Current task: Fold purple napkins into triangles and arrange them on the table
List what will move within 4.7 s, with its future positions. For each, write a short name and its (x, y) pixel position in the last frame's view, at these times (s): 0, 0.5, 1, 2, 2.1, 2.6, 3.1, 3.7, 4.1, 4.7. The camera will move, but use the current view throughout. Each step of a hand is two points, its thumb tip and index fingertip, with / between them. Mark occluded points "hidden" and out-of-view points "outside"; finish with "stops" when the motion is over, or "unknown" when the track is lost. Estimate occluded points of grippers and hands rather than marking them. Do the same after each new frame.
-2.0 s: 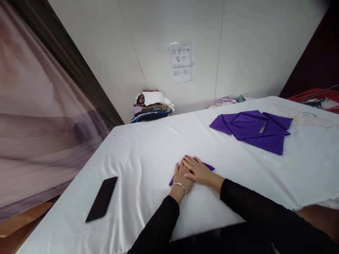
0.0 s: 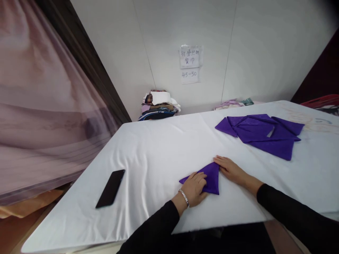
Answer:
purple triangular folded napkin: (208, 179) (206, 181) (206, 181) (211, 190) (211, 190) (211, 192) (209, 176) (201, 162) (195, 164) (200, 164)
left hand: (208, 195)/(208, 186) (209, 188)/(202, 170) (203, 191)/(196, 173) (206, 179)/(205, 177) (206, 180)/(206, 178) (213, 180)/(210, 184) (203, 168)/(201, 168) (184, 160)/(180, 156) (179, 170)/(180, 167) (191, 164)/(190, 153)
right hand: (221, 167)/(212, 161) (199, 178)/(195, 163) (209, 168)/(209, 156) (219, 178)/(216, 167) (219, 178)/(215, 167) (219, 177)/(214, 165) (216, 188)/(208, 177) (210, 166)/(206, 158) (210, 164)/(206, 160) (186, 159)/(187, 151)

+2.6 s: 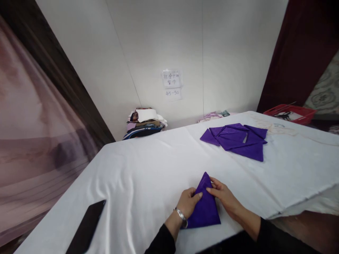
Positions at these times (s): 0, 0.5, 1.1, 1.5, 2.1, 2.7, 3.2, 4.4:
purple triangular folded napkin: (203, 207) (198, 190) (191, 176) (185, 180) (190, 178) (184, 180) stops
left hand: (203, 192)/(201, 198) (192, 182)/(190, 182) (173, 176)/(170, 173) (169, 189)/(171, 184) (181, 179)/(179, 168) (178, 174)/(174, 168) (171, 176)/(168, 170) (173, 173)/(171, 168)
right hand: (207, 188)/(203, 177) (205, 201)/(198, 190) (199, 179)/(195, 171) (200, 176)/(195, 173) (176, 175)/(176, 167) (187, 174)/(188, 165) (198, 173)/(198, 165) (198, 173)/(199, 165)

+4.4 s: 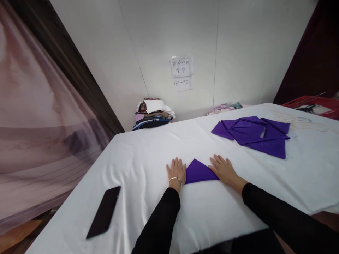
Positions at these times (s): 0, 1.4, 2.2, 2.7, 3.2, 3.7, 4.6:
left hand: (184, 165)/(181, 160) (184, 165)/(180, 160) (185, 164)/(180, 158) (183, 165)/(179, 159) (183, 165)/(180, 160) (182, 165)/(181, 162) (194, 179)/(193, 171)
right hand: (210, 166)/(210, 159) (206, 169)/(204, 159) (207, 169)/(205, 160) (190, 164)/(190, 154) (186, 170)/(185, 159) (210, 167)/(206, 161) (212, 177)/(207, 171)

